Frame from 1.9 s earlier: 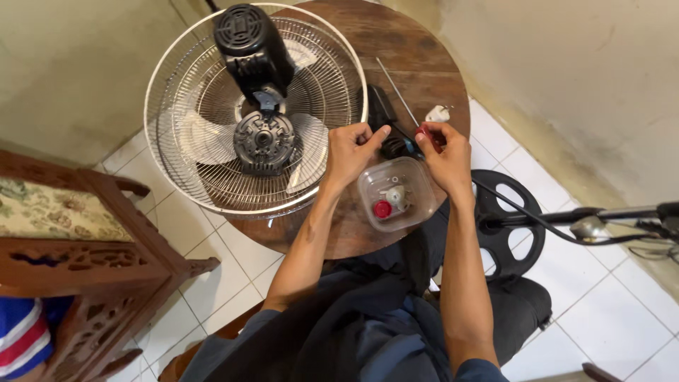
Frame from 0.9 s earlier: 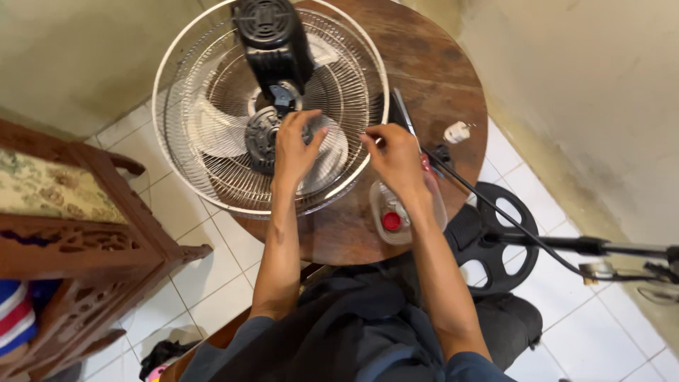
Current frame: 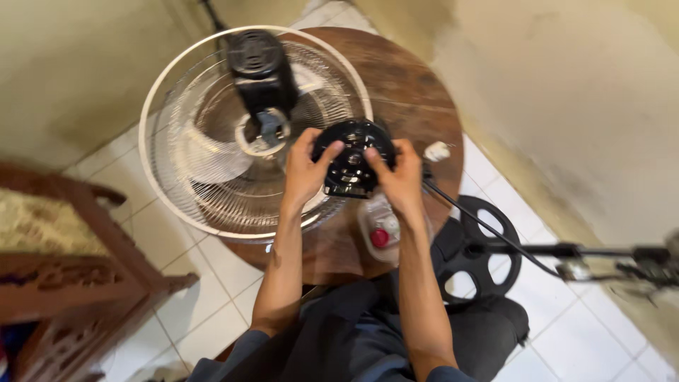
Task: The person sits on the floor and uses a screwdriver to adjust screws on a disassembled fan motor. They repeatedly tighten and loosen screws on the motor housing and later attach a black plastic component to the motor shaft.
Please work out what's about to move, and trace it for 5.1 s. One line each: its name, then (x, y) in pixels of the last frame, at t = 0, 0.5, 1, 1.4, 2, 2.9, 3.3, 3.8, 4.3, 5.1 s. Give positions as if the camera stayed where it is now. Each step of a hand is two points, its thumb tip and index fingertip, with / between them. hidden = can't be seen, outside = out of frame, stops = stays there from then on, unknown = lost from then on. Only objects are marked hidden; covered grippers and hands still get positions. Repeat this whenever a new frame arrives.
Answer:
black perforated round motor cover plate: (353, 156) (554, 232) (585, 242) (607, 249) (657, 254) (446, 151) (449, 154) (454, 160) (482, 198) outside
left hand: (342, 144)/(333, 136) (528, 203)/(526, 186) (548, 188)/(552, 185) (573, 198)/(574, 193) (623, 196)/(620, 194) (414, 115)/(421, 111) (417, 119)/(425, 116) (424, 126)/(431, 121) (455, 155)/(457, 155) (597, 359)/(580, 352)
right hand: (367, 151)/(377, 148) (614, 288)/(636, 289) (675, 251)/outside (676, 275)/outside (664, 278)/outside (415, 178)/(420, 169) (425, 189)/(434, 170) (418, 197)/(417, 186) (476, 220)/(487, 213) outside

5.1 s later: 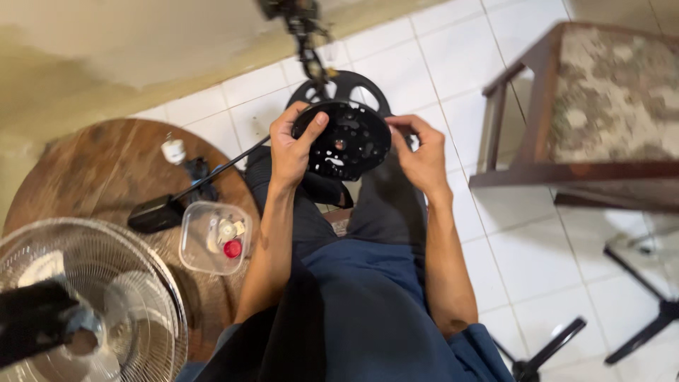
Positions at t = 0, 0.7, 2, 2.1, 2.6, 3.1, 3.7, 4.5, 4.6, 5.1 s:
black perforated round motor cover plate: (341, 140) (477, 162) (419, 143) (417, 142) (412, 144) (426, 153) (358, 106) (227, 36) (228, 38) (266, 38)
red-handled screwdriver: (439, 218) (439, 218) (439, 218) (439, 218) (441, 206) (473, 143) (421, 94) outside outside outside
left hand: (324, 115)/(322, 123) (480, 134)/(475, 136) (415, 136)/(412, 134) (412, 134)/(409, 134) (406, 138)/(403, 138) (421, 139)/(417, 139) (356, 107)/(339, 78) (185, 21)/(177, 14) (188, 21)/(180, 14) (229, 22)/(214, 12)
right hand: (390, 128)/(388, 120) (526, 175)/(525, 167) (439, 215)/(439, 215) (437, 216)/(437, 217) (434, 212)/(434, 213) (465, 146)/(453, 148) (395, 109)/(397, 115) outside outside (400, 1)/outside

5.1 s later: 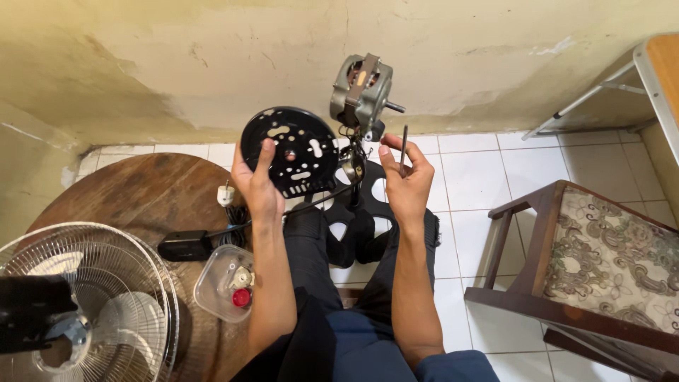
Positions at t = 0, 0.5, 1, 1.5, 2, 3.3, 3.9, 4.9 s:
black perforated round motor cover plate: (290, 152) (413, 137) (439, 137) (426, 138) (436, 140) (439, 143) (417, 144) (348, 131)
red-handled screwdriver: (403, 157) (449, 172) (465, 177) (450, 176) (459, 180) (460, 184) (445, 181) (380, 163)
grey metal fan motor: (361, 92) (361, 92) (363, 91) (357, 95) (357, 95) (361, 96) (359, 95) (343, 90)
left hand: (269, 141)/(262, 131) (349, 133)/(326, 107) (352, 117)/(336, 70) (339, 121)/(334, 76) (347, 124)/(331, 84) (345, 118)/(329, 99) (345, 130)/(343, 126) (328, 129)/(322, 113)
right hand: (382, 148)/(384, 138) (433, 146)/(430, 153) (457, 150)/(451, 151) (444, 149)/(437, 151) (455, 152)/(448, 149) (458, 156)/(450, 152) (437, 155)/(432, 156) (365, 143)/(369, 150)

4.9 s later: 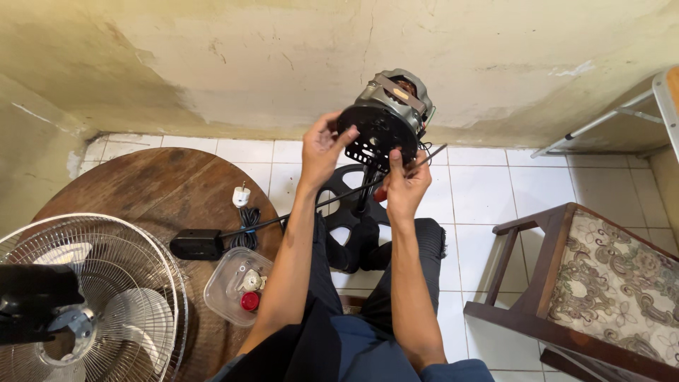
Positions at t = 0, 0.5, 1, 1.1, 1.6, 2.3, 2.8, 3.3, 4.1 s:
black perforated round motor cover plate: (377, 136) (361, 129) (388, 119) (392, 118) (395, 120) (378, 148) (502, 144) (471, 146) (403, 141)
red-handled screwdriver: (410, 172) (401, 171) (426, 162) (429, 162) (440, 148) (433, 175) (517, 199) (505, 189) (445, 173)
grey metal fan motor: (397, 101) (397, 101) (397, 101) (397, 101) (397, 101) (397, 101) (411, 109) (412, 99) (409, 95)
left hand: (355, 132)/(350, 115) (339, 116)/(336, 96) (363, 92)/(367, 82) (362, 96)/(367, 87) (362, 112)/(365, 99) (343, 150)/(343, 138) (431, 137)/(371, 88) (385, 123)/(367, 79) (360, 99)/(367, 76)
right hand: (395, 150)/(396, 157) (382, 155)/(390, 153) (407, 145)/(420, 144) (413, 144)/(426, 138) (423, 133)/(433, 124) (409, 155)/(420, 145) (518, 169)/(521, 162) (500, 164)/(501, 157) (435, 150)/(436, 144)

